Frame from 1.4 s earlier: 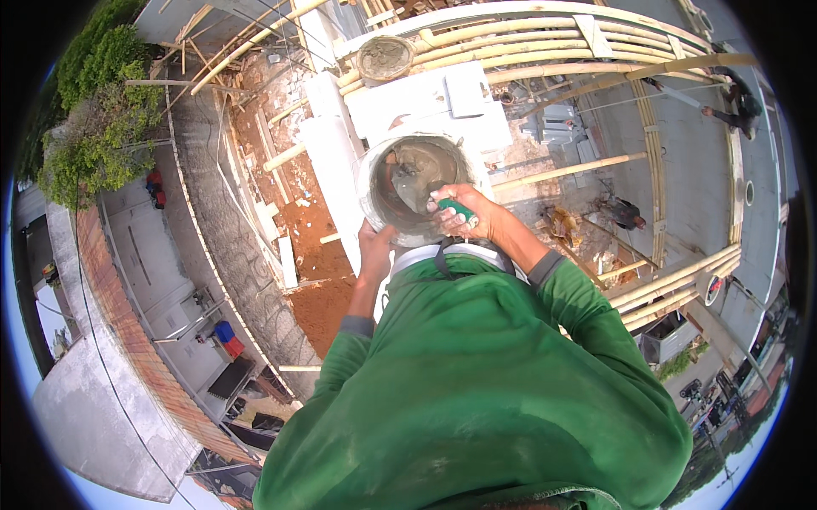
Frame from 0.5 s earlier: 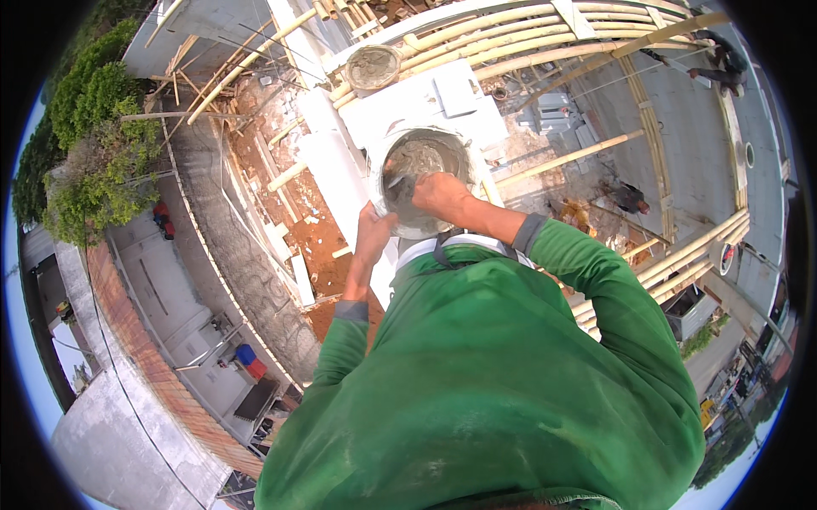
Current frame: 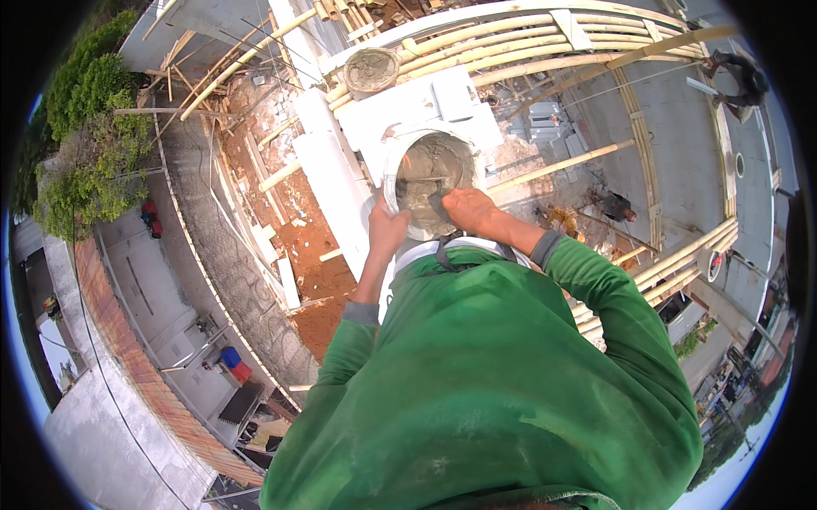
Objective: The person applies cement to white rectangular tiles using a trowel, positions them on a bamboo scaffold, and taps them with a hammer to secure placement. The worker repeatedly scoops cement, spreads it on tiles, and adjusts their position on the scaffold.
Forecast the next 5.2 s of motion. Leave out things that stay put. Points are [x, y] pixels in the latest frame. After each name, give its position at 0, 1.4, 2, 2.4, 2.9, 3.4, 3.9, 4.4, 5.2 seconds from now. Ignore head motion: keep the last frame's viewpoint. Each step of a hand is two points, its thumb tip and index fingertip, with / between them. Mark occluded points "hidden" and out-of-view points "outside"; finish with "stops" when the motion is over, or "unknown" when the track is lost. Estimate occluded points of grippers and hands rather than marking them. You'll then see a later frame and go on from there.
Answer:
white mortar bucket: [431, 181] [404, 168] [384, 100] stops
green-handled trowel: [431, 198] [405, 202] [402, 105] stops
small round metal object: hidden hidden hidden hidden hidden hidden [522, 256] [455, 286] hidden
left hand: [406, 212]/[393, 179] [374, 207]/[373, 197] [385, 125]/[385, 130] [397, 140]/[400, 142] [492, 189]/[492, 188] [525, 233]/[517, 231] [528, 248]/[530, 250] [444, 219]/[441, 213] [395, 213]/[398, 210]
right hand: [452, 207]/[452, 205] [420, 195]/[425, 224] [464, 301]/[457, 306] [453, 288]/[453, 291] [497, 267]/[492, 265] [522, 294]/[515, 283] [525, 255]/[525, 255] [457, 281]/[458, 293] [484, 251]/[481, 251]

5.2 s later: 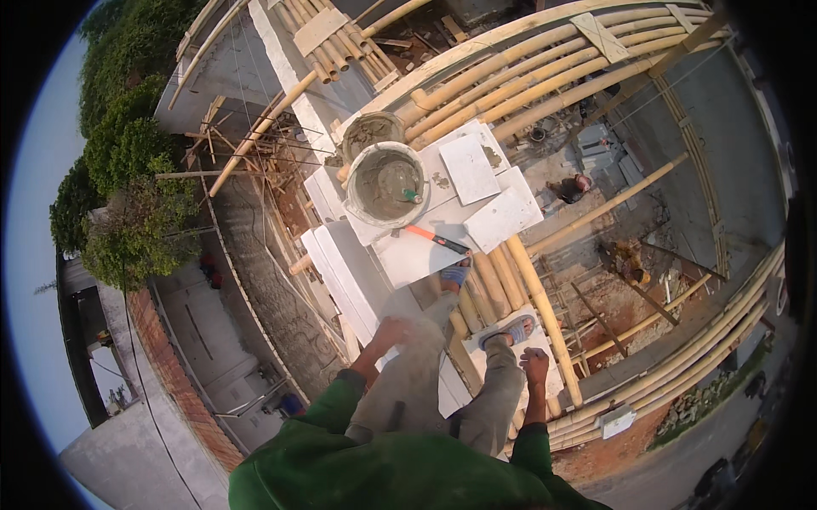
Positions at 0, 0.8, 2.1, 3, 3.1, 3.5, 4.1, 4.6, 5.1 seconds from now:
green-handled trowel: [405, 193] [405, 193] [404, 197] [389, 187] [387, 189] [351, 186] [372, 133] [372, 172] [356, 206]
white rectangular block: [468, 168] [468, 168] [468, 168] [469, 166] [472, 173] [456, 205] [378, 199] [369, 201] [375, 159]
left hand: [412, 329]/[418, 322] [426, 320]/[433, 317] [430, 257]/[433, 254] [475, 197]/[452, 189] [465, 209]/[457, 203] [415, 234]/[435, 234] [365, 229]/[363, 194] [332, 214]/[359, 194] [354, 205]/[373, 185]
right hand: [528, 351]/[525, 350] [463, 200]/[492, 158] [414, 205]/[419, 197] [412, 213]/[419, 210] [413, 219]/[421, 211] [392, 230]/[392, 216] [409, 179]/[415, 177] [400, 198]/[394, 174] [390, 214]/[378, 186]

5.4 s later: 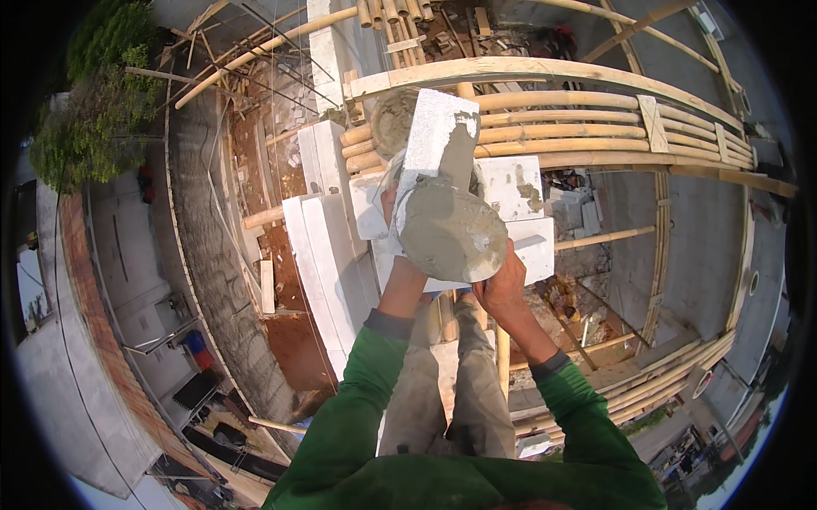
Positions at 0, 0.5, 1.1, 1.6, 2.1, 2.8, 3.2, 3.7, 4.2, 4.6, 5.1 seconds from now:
green-handled trowel: [456, 237] [497, 211] [448, 218] [451, 197] [434, 211] [459, 208] [467, 223] [446, 221] [465, 240] [458, 216] [449, 253]
white rectangular block: [437, 159] [415, 197] [391, 248] [364, 270] [343, 274] [393, 225] [402, 211] [413, 207] [383, 210] [383, 229] [398, 222]
left hand: [405, 201]/[424, 179] [377, 204]/[405, 187] [368, 243]/[400, 236] [306, 270]/[332, 235] [309, 289]/[318, 263] [378, 246]/[376, 213] [401, 234]/[394, 202] [421, 233]/[393, 184] [384, 241]/[358, 204] [346, 225]/[360, 213] [364, 220]/[376, 211]
right hand: [475, 270]/[481, 243] [515, 269]/[516, 261] [488, 257]/[489, 262] [476, 225]/[479, 215] [448, 226]/[451, 221] [473, 254]/[476, 254] [463, 285]/[471, 266] [470, 253]/[473, 232] [478, 278]/[483, 264] [479, 225]/[467, 243] [466, 262]/[457, 286]

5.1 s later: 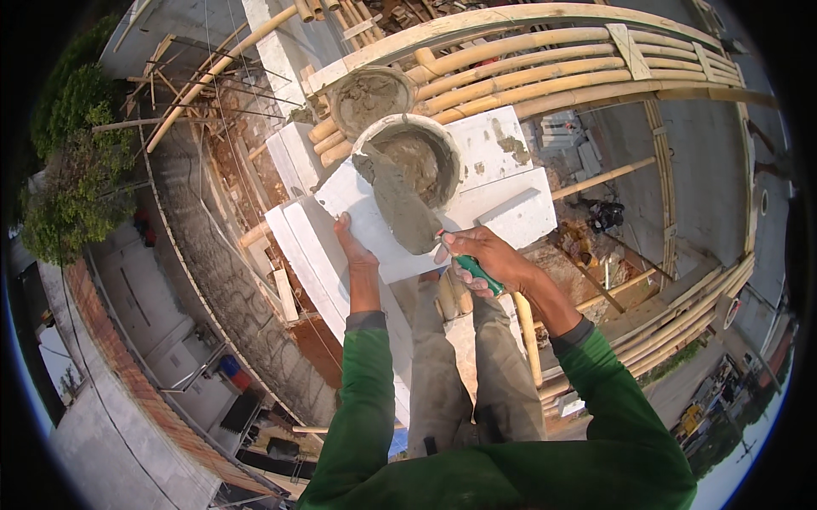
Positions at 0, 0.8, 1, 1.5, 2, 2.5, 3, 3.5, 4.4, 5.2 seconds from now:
green-handled trowel: [428, 232] [427, 191] stops
white rectangular block: [377, 208] [366, 256] [381, 278] [413, 402] [469, 438] hidden hidden [284, 1] [276, 103] [278, 114]
left hand: [341, 214]/[353, 202] [324, 280]/[341, 244] [335, 317]/[343, 268] [346, 473]/[347, 398] [399, 410]/[399, 397] [407, 389]/[411, 378] [343, 325]/[345, 306] [349, 192]/[346, 191] [314, 153]/[293, 167] [318, 158]/[296, 165]
right hand: [448, 237]/[446, 265] [443, 282]/[446, 247] [429, 374]/[450, 291] [493, 472]/[459, 394] [531, 485]/[433, 448] outside/[581, 506] unknown

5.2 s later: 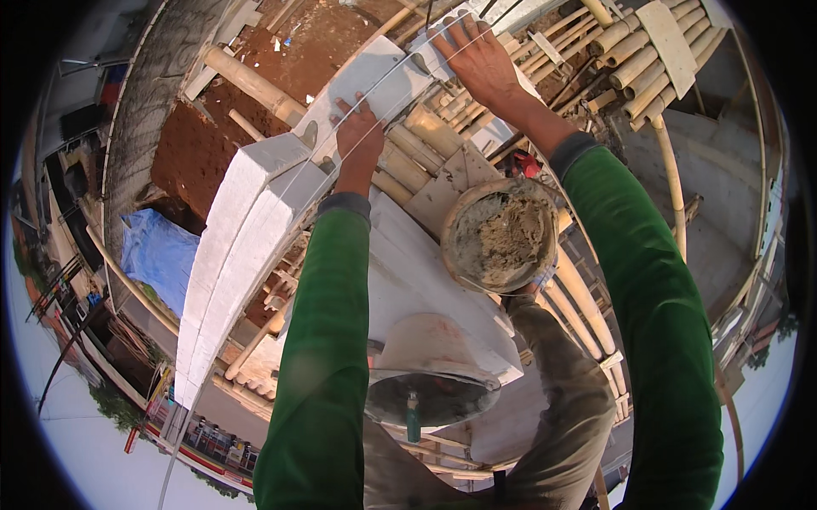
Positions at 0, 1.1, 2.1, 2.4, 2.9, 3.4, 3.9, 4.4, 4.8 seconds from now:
white rectangular block: [447, 48] [435, 54] stops
left hand: [381, 124]/[357, 92] [372, 125]/[349, 97] [430, 73]/[401, 49] [426, 75]/[395, 54] [429, 75]/[399, 52] [428, 73]/[396, 54] [427, 65]/[397, 54] stops
right hand: [466, 54]/[431, 29] [437, 52]/[419, 27] [456, 63]/[455, 46] [455, 68]/[452, 53] [447, 70]/[455, 60] [451, 71]/[463, 60] [454, 68]/[465, 59] [456, 72]/[439, 53] [451, 55]/[426, 41]

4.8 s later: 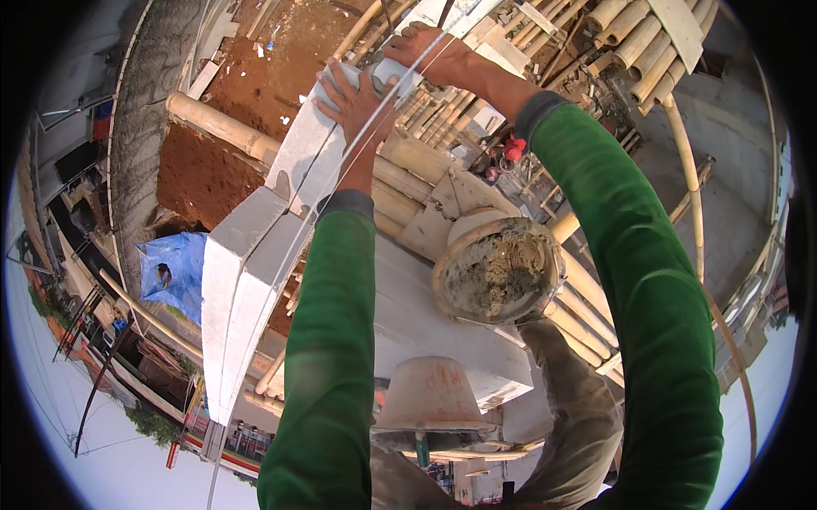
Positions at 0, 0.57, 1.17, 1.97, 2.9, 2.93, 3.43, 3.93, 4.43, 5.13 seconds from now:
left hand: [399, 81]/[365, 70] [405, 84]/[370, 66] [396, 85]/[363, 72] [393, 84]/[359, 77] [429, 358]/[426, 323] [420, 395]/[418, 365] [360, 456]/[334, 444] [361, 452]/[332, 447] [361, 451]/[333, 443] [352, 421]/[354, 413]
right hand: [423, 62]/[391, 50] [416, 60]/[390, 50] [416, 84]/[426, 98] [397, 80]/[411, 91] [531, 376]/[541, 370] [530, 374]/[541, 366] [541, 378]/[547, 375] [442, 401]/[427, 393] [439, 404]/[422, 399] [423, 420]/[425, 417]

